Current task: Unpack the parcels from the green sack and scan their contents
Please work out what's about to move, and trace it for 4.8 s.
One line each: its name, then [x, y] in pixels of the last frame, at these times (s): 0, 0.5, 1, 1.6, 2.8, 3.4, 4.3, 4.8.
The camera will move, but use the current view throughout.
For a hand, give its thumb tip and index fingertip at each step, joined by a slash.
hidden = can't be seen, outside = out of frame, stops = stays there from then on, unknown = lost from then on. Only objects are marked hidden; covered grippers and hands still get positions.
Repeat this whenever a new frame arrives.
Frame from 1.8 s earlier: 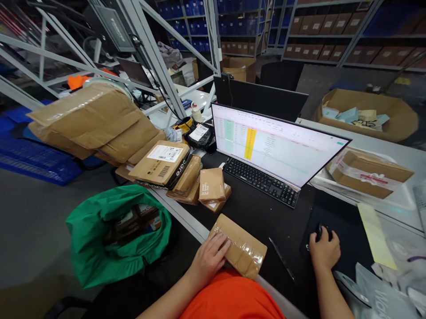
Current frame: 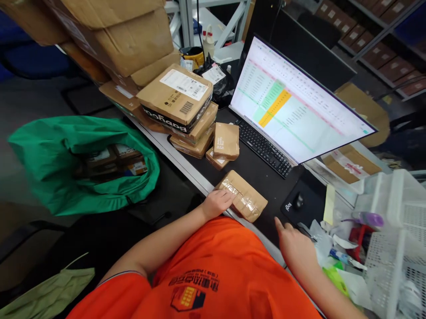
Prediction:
clear-taped brown carton: [242, 196] [243, 195] [243, 198] [241, 196] [247, 196] [266, 199] [295, 240] [295, 240]
pale blue product box: hidden hidden [244, 195] [244, 195] [244, 195] [259, 204] [276, 217] [276, 204]
left hand: [231, 199]/[234, 199] [236, 198]/[237, 198] [236, 210]/[232, 200] [241, 202]/[241, 203] [227, 178]/[223, 185] [238, 198]/[240, 177] [267, 195]/[264, 190] [279, 201]/[270, 177]
right hand: [288, 235]/[277, 222] [263, 199]/[268, 190] unknown

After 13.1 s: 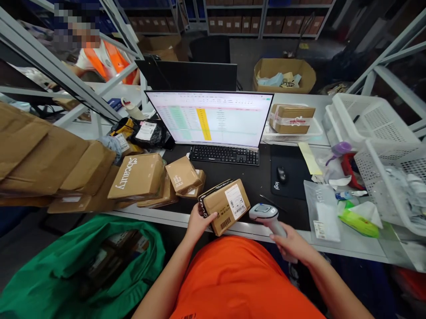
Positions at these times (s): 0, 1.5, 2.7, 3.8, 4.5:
black utility knife: hidden [268, 200] [270, 191] [235, 200] [279, 195]
Babycare carton with black tape: [224, 206] [242, 205] [239, 204] [228, 206] [237, 202]
left hand: [216, 212]/[205, 203] [220, 220]/[229, 202] [227, 216]/[231, 206] [226, 214]/[231, 213] [234, 211]/[238, 199]

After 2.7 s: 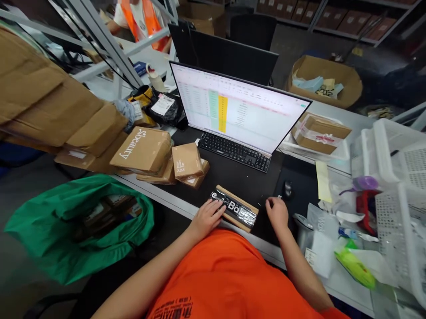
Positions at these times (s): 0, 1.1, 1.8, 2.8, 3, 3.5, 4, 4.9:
black utility knife: [270, 203] [232, 204] [279, 212] [240, 214] [231, 213] [256, 222] [284, 219] [253, 207]
Babycare carton with black tape: [234, 208] [223, 207] [233, 206] [229, 214] [227, 215] [226, 212] [222, 211] [221, 203]
left hand: [219, 217]/[226, 208] [219, 215]/[224, 215] [227, 214]/[235, 203] [217, 226]/[218, 195] [216, 225]/[219, 196] [212, 224]/[215, 195] [211, 220]/[212, 192] [219, 213]/[224, 201]
right hand: [265, 203]/[269, 198] [238, 212]/[234, 204] [271, 219]/[272, 211] [248, 223]/[240, 208] [240, 223]/[228, 208] [275, 237]/[255, 218] [285, 226]/[280, 215] [257, 212]/[251, 204]

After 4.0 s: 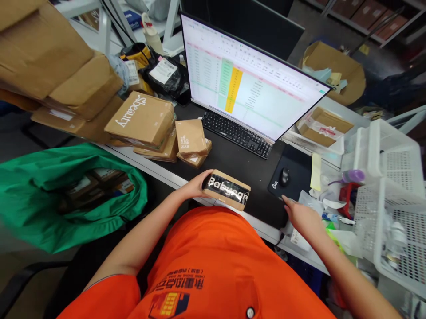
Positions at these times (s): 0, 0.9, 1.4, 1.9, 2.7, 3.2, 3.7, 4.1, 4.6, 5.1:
black utility knife: [282, 200] [258, 188] [252, 193] [272, 173] [247, 185] [235, 192] [250, 197] [245, 203] [257, 174] [262, 190]
Babycare carton with black tape: [226, 190] [227, 181] [227, 182] [228, 183] [224, 189] [203, 180] [215, 189] [217, 189] [216, 191] [219, 184]
bubble wrap sleeve: hidden hidden hidden hidden [226, 188] [226, 188] [226, 188] [226, 188] [226, 188] [217, 182]
left hand: [215, 197]/[217, 171] [224, 191]/[230, 180] [219, 189]/[229, 185] [225, 187]/[226, 191] [215, 197]/[216, 200] [224, 189]/[213, 173] [206, 203]/[225, 200] [206, 203]/[220, 206] [213, 204]/[217, 208] [218, 210]/[215, 207]
right hand: [284, 206]/[279, 196] [261, 192]/[254, 185] [260, 189]/[250, 184] [263, 177]/[262, 172] [245, 187]/[239, 180] [233, 195]/[226, 194] [256, 201]/[249, 195] [247, 206]/[242, 199] [260, 177]/[257, 172] [231, 196]/[225, 191]

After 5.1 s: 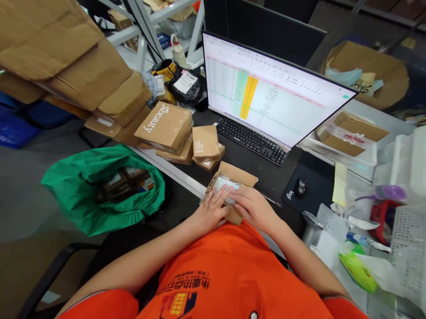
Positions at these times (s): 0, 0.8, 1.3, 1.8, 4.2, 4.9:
Babycare carton with black tape: [230, 191] [221, 196] [223, 197] [232, 196] hidden [231, 184]
bubble wrap sleeve: [225, 189] [212, 193] [239, 192] [382, 222] [272, 204] [260, 202]
pale blue product box: hidden hidden hidden [347, 210] [288, 207] [278, 204]
left hand: [227, 217]/[225, 213] [213, 207]/[198, 169] [218, 198]/[231, 167] [230, 192]/[239, 174] [223, 173]/[221, 173] [216, 188]/[213, 189]
right hand: [241, 204]/[234, 198] [226, 211]/[231, 202] [254, 206]/[251, 207] outside [310, 224]/[314, 203] [300, 210]/[300, 199]

